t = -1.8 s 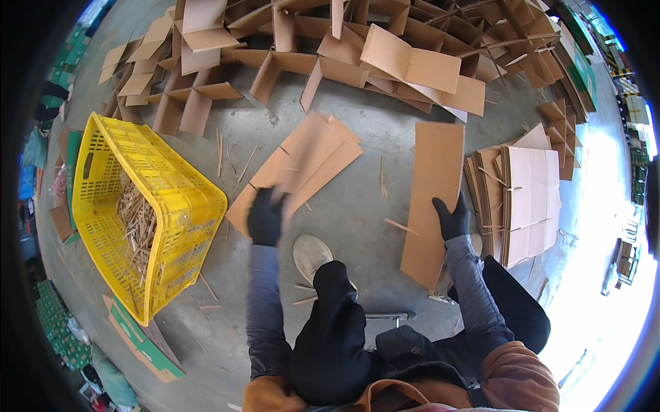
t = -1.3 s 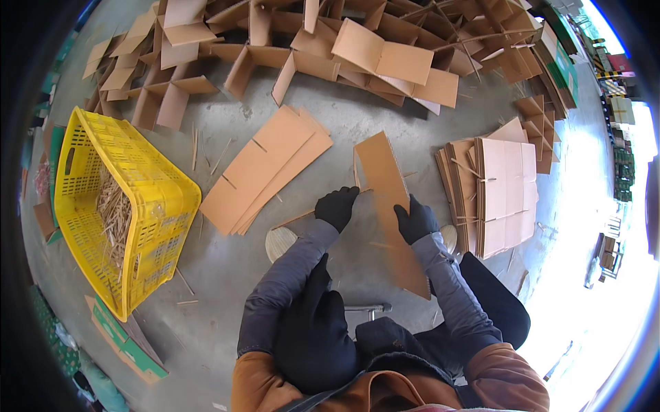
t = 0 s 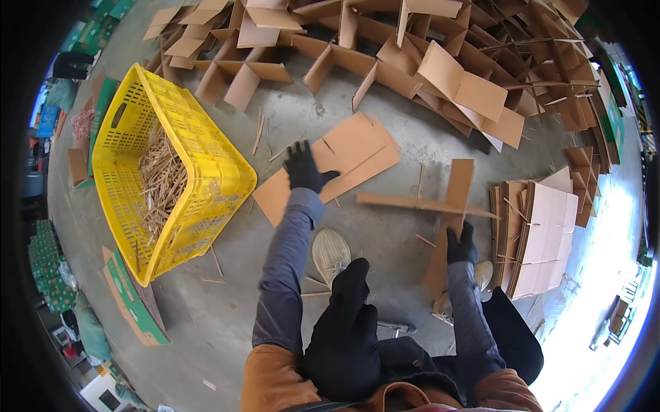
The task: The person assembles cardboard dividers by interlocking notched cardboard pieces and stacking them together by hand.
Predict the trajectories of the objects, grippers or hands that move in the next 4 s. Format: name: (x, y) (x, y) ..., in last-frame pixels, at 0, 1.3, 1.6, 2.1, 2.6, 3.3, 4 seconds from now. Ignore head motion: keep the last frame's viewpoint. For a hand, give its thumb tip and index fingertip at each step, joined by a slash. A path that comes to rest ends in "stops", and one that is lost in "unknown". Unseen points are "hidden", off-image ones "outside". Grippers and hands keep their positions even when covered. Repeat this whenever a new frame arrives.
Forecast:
notched cardboard strip: (450, 225) (469, 219) (474, 206) stops
notched cardboard strip: (425, 205) (448, 192) (451, 178) (456, 185) (440, 178) (430, 202) (430, 202)
notched cardboard strip: (315, 167) (435, 248) (441, 236) (448, 243) (448, 243) (426, 243) (453, 239)
notched cardboard strip: hidden (340, 165) (336, 178) (327, 161) (464, 201) (445, 219) (431, 208)
left hand: (338, 174)/(309, 145) (335, 189)/(317, 145) (316, 215)/(284, 182) (332, 230)/(294, 196) (426, 176)/(429, 166) (412, 247)/(412, 243) (416, 242)/(418, 237)
right hand: (445, 231)/(456, 230) (464, 262)/(475, 258) (463, 249)/(478, 239) (430, 236)/(448, 220) (471, 194)/(480, 186) (445, 213)/(452, 205) (432, 206)/(441, 205)

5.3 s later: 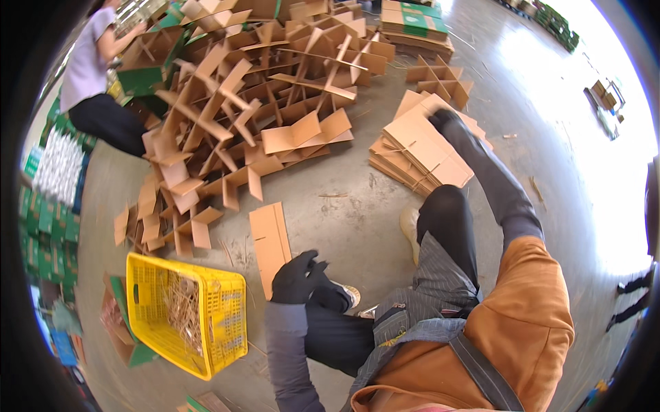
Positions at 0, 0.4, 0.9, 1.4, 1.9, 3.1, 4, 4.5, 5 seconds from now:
thick bundle of notched cardboard strips: (425, 146) (441, 150) (443, 141) (428, 148) (397, 193) (356, 176) (361, 173) (364, 188) (331, 216)
small bundle of notched cardboard strips: hidden hidden hidden hidden hidden (470, 166) (469, 148) stops
left hand: (324, 266)/(314, 254) (365, 250)/(359, 242) (421, 195)/(420, 193) (421, 165)/(422, 172) (362, 201)/(364, 203) (334, 185)/(331, 183) (275, 209)/(276, 199) (356, 192)/(339, 160) (306, 213)/(280, 194)
right hand: (423, 120)/(426, 120) (463, 184)/(462, 192) (480, 155)/(483, 157) (455, 169)/(456, 183) (467, 184)/(472, 190) (481, 174)/(477, 175) (381, 164)/(375, 134) (380, 180)/(377, 151) (407, 173)/(414, 144)

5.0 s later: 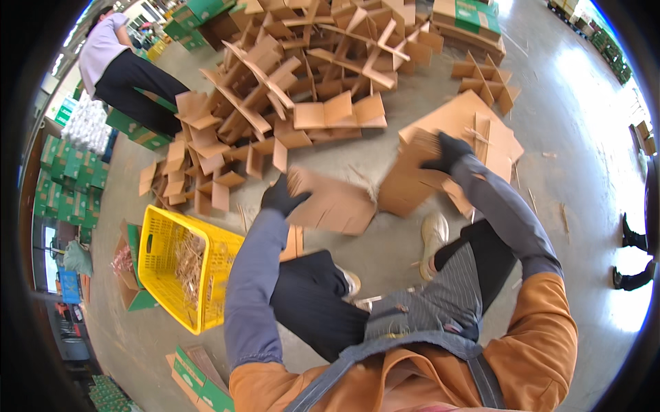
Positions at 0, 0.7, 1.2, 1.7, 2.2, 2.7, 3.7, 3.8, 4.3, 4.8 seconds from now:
thick bundle of notched cardboard strips: (335, 201) (354, 197) (338, 179) (332, 180) (323, 183) (310, 174) (286, 204) stops
handful of cardboard scraps: hidden hidden hidden hidden (348, 139) (172, 235) hidden hidden hidden hidden
notched cardboard strip: hidden hidden hidden hidden hidden hidden (324, 201) (333, 206) (391, 196) (362, 206)
notched cardboard strip: hidden hidden hidden hidden hidden hidden hidden hidden (320, 200) (344, 217)
left hand: (310, 195)/(289, 172) (308, 188)/(314, 205) (329, 222)/(310, 199) (339, 227)/(314, 207) (338, 227)/(312, 206) (312, 209)/(284, 202) (313, 215)/(293, 202) (313, 210)/(295, 198) (316, 204)/(310, 198) (358, 211)/(360, 204)
right hand: (416, 171)/(429, 143) (386, 215)/(383, 221) (352, 215)/(357, 210) (360, 175)/(365, 177) (345, 148)/(345, 145) (183, 242)/(183, 228) (324, 203)/(331, 207) (339, 201)/(344, 204) (386, 188)/(393, 183) (367, 209)/(366, 188)

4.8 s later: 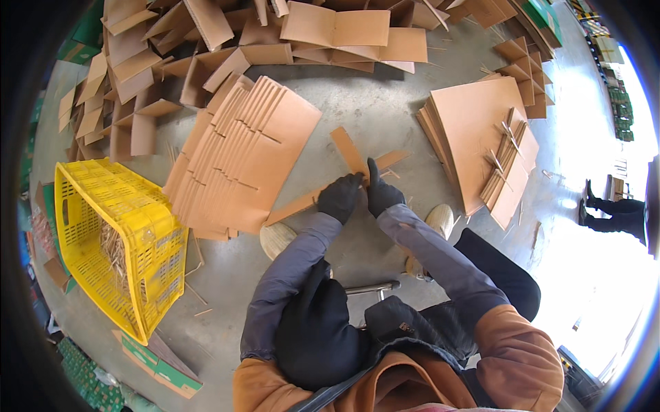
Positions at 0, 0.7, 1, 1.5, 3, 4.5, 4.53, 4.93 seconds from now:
notched cardboard strip: (363, 177) (411, 141) (404, 152) (392, 145) (399, 151) stops
notched cardboard strip: (335, 188) (360, 114) (368, 128) (362, 130) (379, 147) (369, 147) (369, 147) (381, 150)
notched cardboard strip: (276, 165) (313, 157) (335, 194) (354, 188) (417, 193) (381, 197) (380, 196) (383, 204)
notched cardboard strip: hidden (277, 155) (277, 155) (277, 155) (369, 172) (357, 171) (354, 168) (365, 175)
left hand: (357, 184)/(361, 174) (317, 169)/(310, 158) (365, 193)/(377, 184) (376, 191)/(385, 183) (349, 185)/(341, 155) (348, 212)/(356, 202) (348, 213)/(355, 202) (334, 162)/(345, 150)
right hand: (371, 186)/(377, 155) (415, 184)/(428, 174) (412, 187)/(425, 169) (390, 199)/(410, 173) (368, 168)/(381, 163) (354, 173)/(367, 169) (353, 171)/(366, 167) (360, 166)/(371, 163)

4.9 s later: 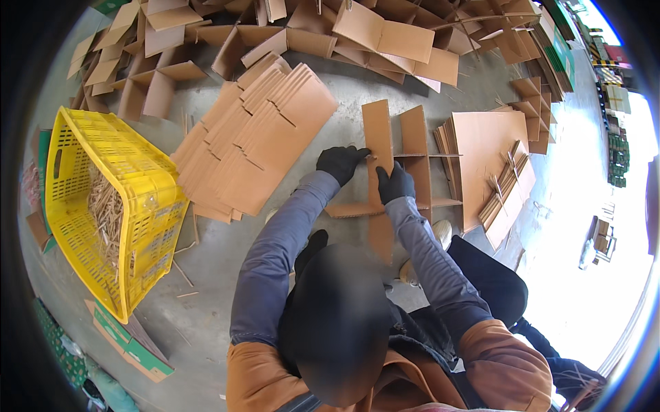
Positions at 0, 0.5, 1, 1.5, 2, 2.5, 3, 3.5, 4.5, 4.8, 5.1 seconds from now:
notched cardboard strip: (416, 160) (416, 160) (430, 164) hidden hidden hidden hidden hidden hidden hidden hidden
notched cardboard strip: (379, 177) (376, 179) (391, 170) hidden hidden hidden hidden hidden hidden hidden hidden
notched cardboard strip: hidden hidden hidden (270, 153) (305, 139) (413, 185) (413, 189) (392, 187) (424, 169) (411, 183) (400, 175)
notched cardboard strip: hidden hidden hidden hidden (270, 126) (325, 119) (333, 177) (354, 180) (392, 141) (383, 145) (369, 151)
notched cardboard strip: hidden hidden hidden hidden hidden hidden (295, 141) (295, 141) (348, 198) stops
left hand: (352, 160)/(364, 150) (351, 164)/(363, 158) (278, 153)/(251, 136) (273, 165)/(249, 145) (267, 136)/(258, 132) (324, 140)/(305, 113) (347, 179)/(350, 172) (350, 184)/(354, 179) (375, 197)/(382, 192) (382, 208)/(387, 203) (387, 204)/(385, 199)
right hand: (377, 168)/(386, 167) (373, 170)/(382, 172) (399, 183)/(411, 175) outside (326, 137)/(328, 135) (434, 153)/(436, 149) (413, 167)/(424, 154) (387, 177)/(398, 149) (429, 185)/(441, 178) (412, 192)/(422, 192) (411, 180)/(411, 180)

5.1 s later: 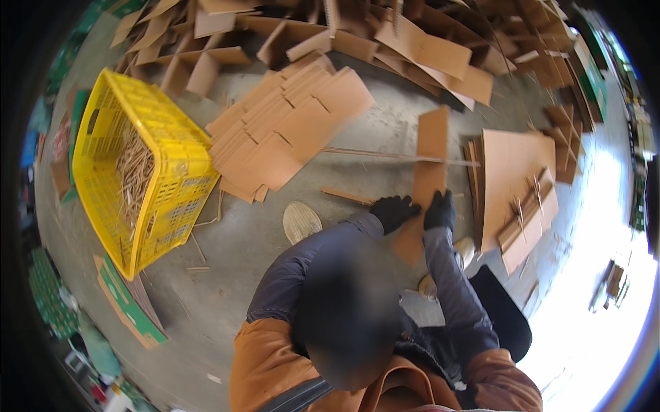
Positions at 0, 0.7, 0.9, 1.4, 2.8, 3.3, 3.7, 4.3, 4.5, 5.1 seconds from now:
notched cardboard strip: (427, 183) (437, 192) (440, 175) (440, 175) (440, 175) hidden hidden hidden hidden hidden
notched cardboard strip: (400, 157) (412, 177) (413, 179) (394, 177) (413, 170) hidden hidden hidden hidden hidden
notched cardboard strip: (371, 202) (403, 220) (393, 223) (393, 223) (393, 223) hidden hidden hidden hidden hidden
notched cardboard strip: (309, 129) (314, 129) (314, 100) (420, 211) (396, 192) hidden hidden hidden hidden hidden
notched cardboard strip: hidden hidden hidden (302, 136) (302, 136) (302, 136) (305, 150) (392, 136) (395, 154) (405, 76)
left hand: (410, 211)/(410, 206) (299, 145)/(285, 136) (284, 137)/(279, 133) (380, 206)/(387, 176) (389, 181)/(392, 173) (306, 153)/(280, 121) (293, 143)/(286, 128) (346, 147)/(350, 142) (354, 156)/(359, 151) (300, 80)/(297, 66)
right hand: (437, 190)/(438, 191) (443, 203)/(456, 192) (426, 176)/(442, 159) (424, 199)/(433, 194) (396, 177)/(407, 177) (389, 159)/(389, 155) (392, 133)/(386, 135) (395, 152)/(398, 156) (399, 170)/(404, 173) (400, 93)/(403, 86)

